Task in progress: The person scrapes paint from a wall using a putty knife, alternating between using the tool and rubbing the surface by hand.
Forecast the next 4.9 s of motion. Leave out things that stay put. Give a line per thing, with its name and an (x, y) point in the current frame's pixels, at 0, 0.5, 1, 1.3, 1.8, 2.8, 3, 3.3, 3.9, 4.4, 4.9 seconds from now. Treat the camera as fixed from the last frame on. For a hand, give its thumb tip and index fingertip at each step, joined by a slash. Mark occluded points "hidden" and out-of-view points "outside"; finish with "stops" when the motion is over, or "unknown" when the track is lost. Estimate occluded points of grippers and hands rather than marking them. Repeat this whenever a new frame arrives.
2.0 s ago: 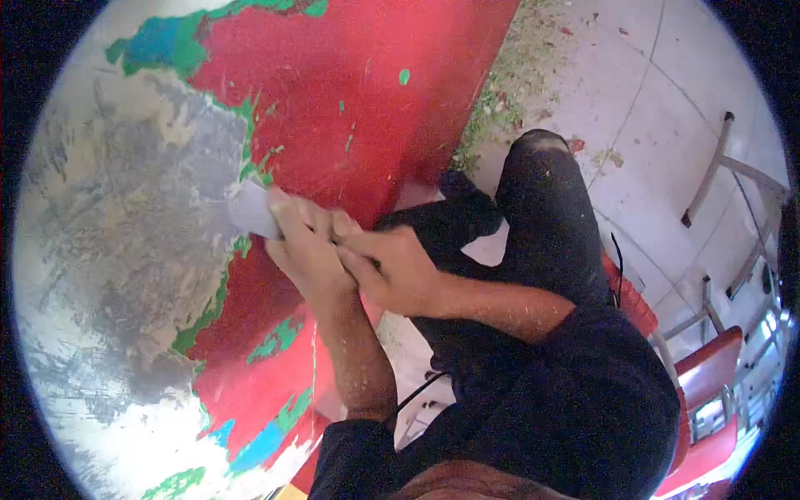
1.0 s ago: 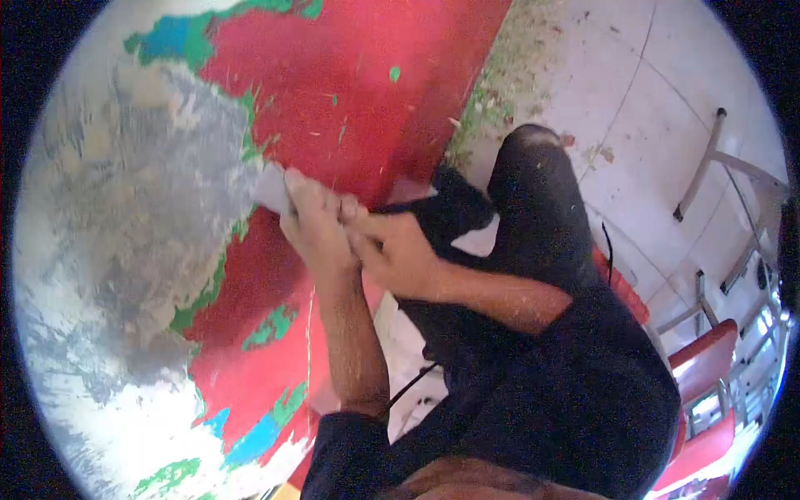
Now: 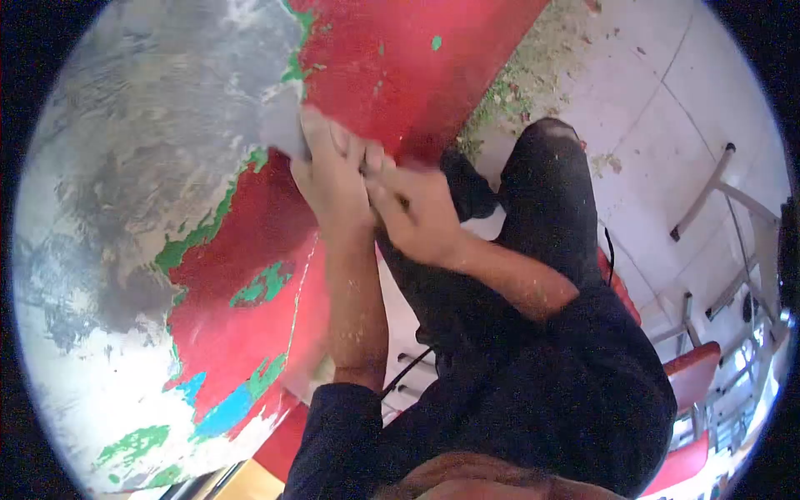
metal putty knife with wooden handle: (344, 157) (308, 141) (365, 144) (453, 93) (512, 94) (396, 62) (371, 122) (366, 86) (374, 85) (391, 74) (386, 75)
left hand: (305, 117)/(332, 153) (268, 93)/(302, 138) (337, 99)/(362, 136) (402, 119)/(339, 63) (310, 97)/(316, 56) (357, 37)/(427, 10) (298, 69)/(364, 51) (313, 24)/(362, 29) (340, 36)/(372, 49) (353, 18)/(405, 42) (352, 8)/(388, 39)
right hand: (373, 189)/(370, 191) (348, 176)/(338, 162) (390, 176)/(384, 167) (475, 118)/(456, 135) (515, 99)/(508, 119) (430, 97)/(416, 35) (403, 152)/(387, 107) (383, 114)/(383, 110) (398, 115)/(397, 116) (406, 114)/(399, 92) (407, 111)/(397, 96)

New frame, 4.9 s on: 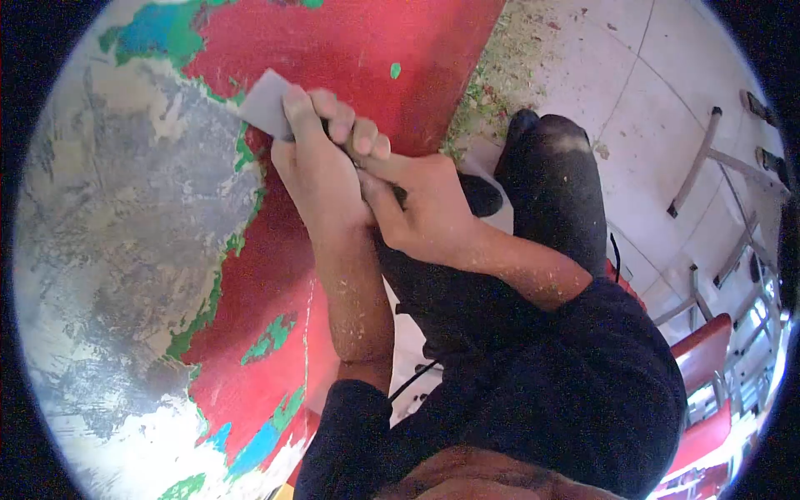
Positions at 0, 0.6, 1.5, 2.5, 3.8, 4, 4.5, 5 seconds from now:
metal putty knife with wooden handle: (335, 147) (336, 157) (301, 134) (325, 164) (309, 167) (285, 135) (264, 124) (279, 114)
left hand: (282, 80)/(328, 106) (288, 98)/(322, 121) (251, 66)/(296, 95) (276, 107)/(313, 128) (249, 97)/(290, 127) (228, 70)/(268, 98) (198, 48)/(253, 72) (217, 43)/(258, 76)
right hand: (365, 180)/(352, 163) (365, 185)/(357, 178) (345, 172)/(331, 154) (366, 198)/(351, 187) (346, 193)/(342, 184) (333, 170)/(321, 156) (313, 159)/(281, 126) (321, 147)/(310, 137)

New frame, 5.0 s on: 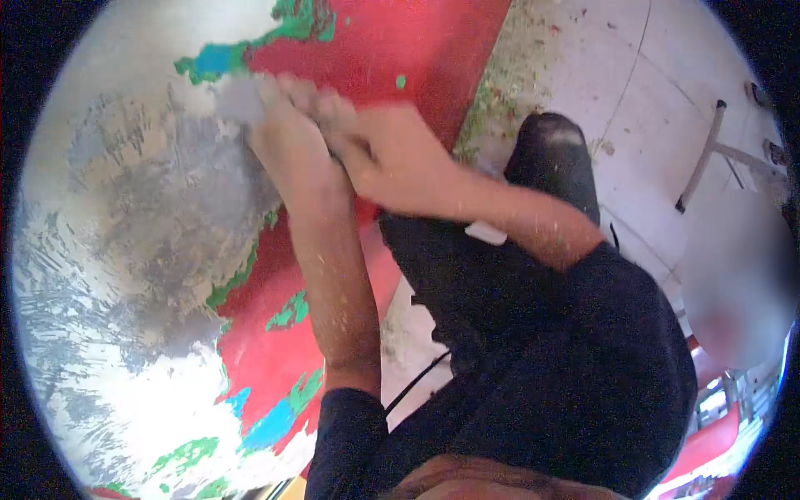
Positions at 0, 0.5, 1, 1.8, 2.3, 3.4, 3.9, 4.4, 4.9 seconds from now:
metal putty knife with wooden handle: (308, 122) outside (652, 240) (656, 292) (665, 261) (306, 100) (316, 66) (339, 75) (326, 70)
left hand: (265, 76)/(293, 99) (269, 26)/outside (378, 163)/(371, 133) (384, 105)/(375, 70) (388, 136)/(384, 120) (274, 84)/(321, 77) (272, 43)/(323, 52) (292, 54)/(347, 59) (266, 53)/(313, 45)
right hand: (334, 142)/(328, 137) (323, 21)/(293, 6) (642, 237)/(654, 233) (645, 276)/(649, 276) (645, 268)/(652, 273) (349, 113)/(345, 118) (360, 82)/(350, 79) (382, 94)/(372, 86) (371, 106)/(368, 101)

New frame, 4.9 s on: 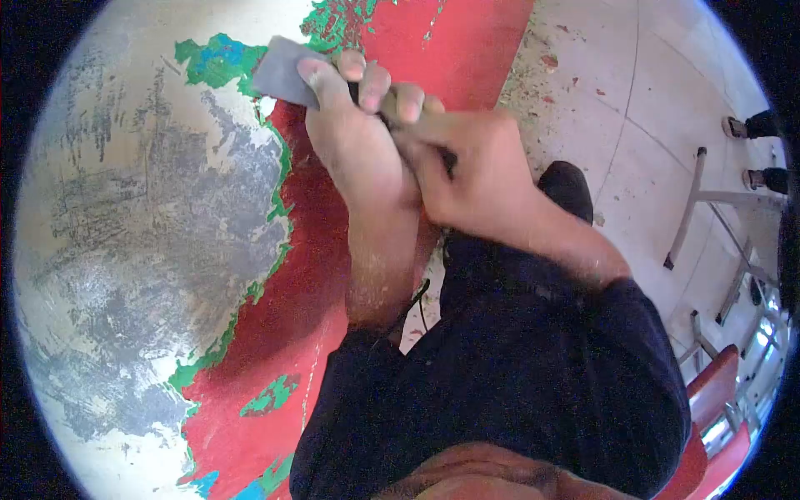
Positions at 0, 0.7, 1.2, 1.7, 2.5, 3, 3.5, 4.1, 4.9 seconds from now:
metal putty knife with wooden handle: (362, 102) (339, 115) (341, 137) (325, 134) (357, 107) (338, 92) (337, 100) (317, 98) (653, 108)
left hand: (292, 64)/(353, 66) (278, 73)/(331, 82) (261, 87)/(310, 101) (249, 80)/(301, 97) (289, 59)/(340, 87) (281, 42)/(329, 71) (286, 34)/(329, 67) (271, 35)/(299, 65) (341, 87)/(281, 64)
right hand: (410, 161)/(405, 155) (392, 146)/(385, 137) (387, 160)/(387, 166) (365, 148)/(363, 150) (408, 146)/(404, 142) (395, 130)/(392, 131) (401, 125)/(389, 126) (376, 119)/(371, 121) (675, 140)/(649, 92)

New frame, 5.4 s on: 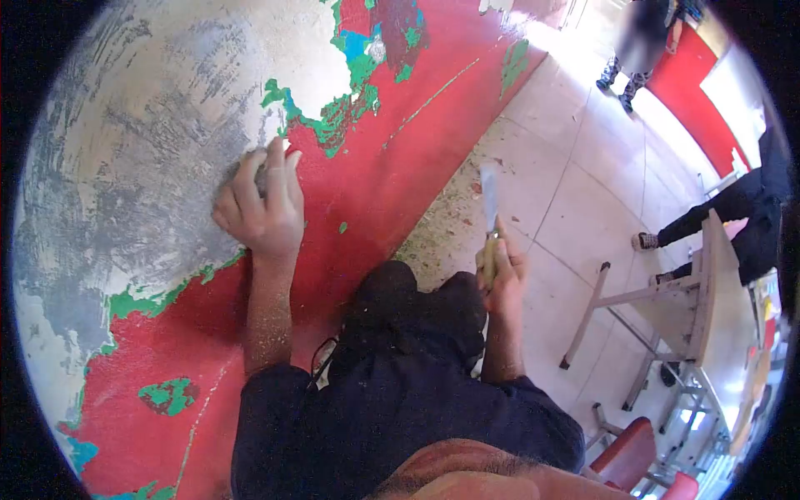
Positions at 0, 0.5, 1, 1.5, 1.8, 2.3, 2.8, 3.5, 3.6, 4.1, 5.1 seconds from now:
metal putty knife with wooden handle: (491, 227) (483, 251) (351, 178) (337, 160) (329, 147) (323, 157) (326, 163) (305, 139) (331, 171) (343, 181) (353, 173)
left hand: (295, 153)/(280, 141) (378, 230)/(368, 233) (301, 140)/(357, 127) (315, 103)/(345, 119) (310, 94)/(335, 113) (303, 109)/(323, 130) (313, 117)/(326, 140) (296, 98)/(311, 125) (317, 127)/(336, 149) (335, 138)/(347, 167) (324, 125)/(344, 145)
right hand: (500, 240)/(497, 219) (493, 261)/(490, 242) (367, 209)/(363, 176) (356, 184)/(347, 174) (354, 172)/(342, 169) (345, 179)/(345, 184) (349, 183)/(349, 195) (331, 178)/(331, 191) (352, 194)/(338, 192) (359, 203)/(354, 220) (367, 193)/(356, 187)

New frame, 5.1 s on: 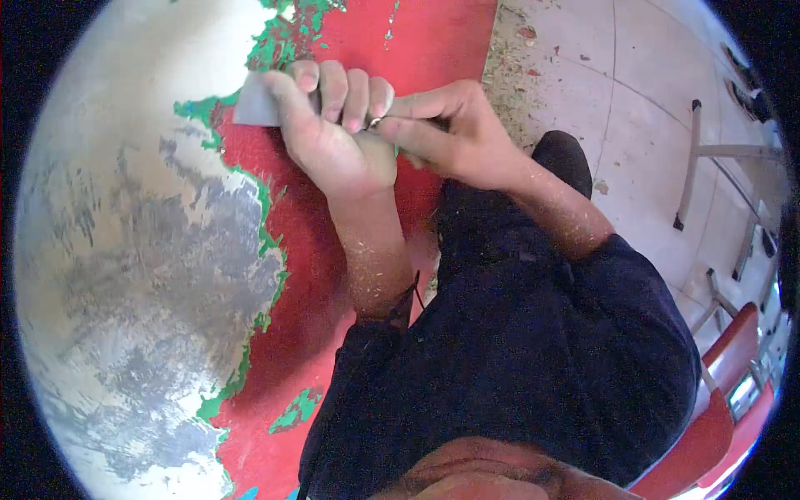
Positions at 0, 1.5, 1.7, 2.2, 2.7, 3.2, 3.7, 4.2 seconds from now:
metal putty knife with wooden handle: (348, 115) (372, 263) (356, 265) (328, 229) (316, 219) (321, 221) (330, 235) (313, 179)
left hand: (256, 85)/(304, 90) (313, 245)/(368, 209) (303, 228)/(338, 225) (270, 184)/(307, 194) (265, 182)/(304, 198) (270, 178)/(302, 186) (265, 198)/(312, 171) (234, 112)/(282, 118)
right hand: (388, 130)/(368, 126) (408, 283)/(375, 257) (383, 285)/(368, 286) (357, 255)/(360, 273) (361, 256)/(344, 250) (357, 247)/(362, 265) (362, 261)/(329, 206) (364, 224)/(352, 215)

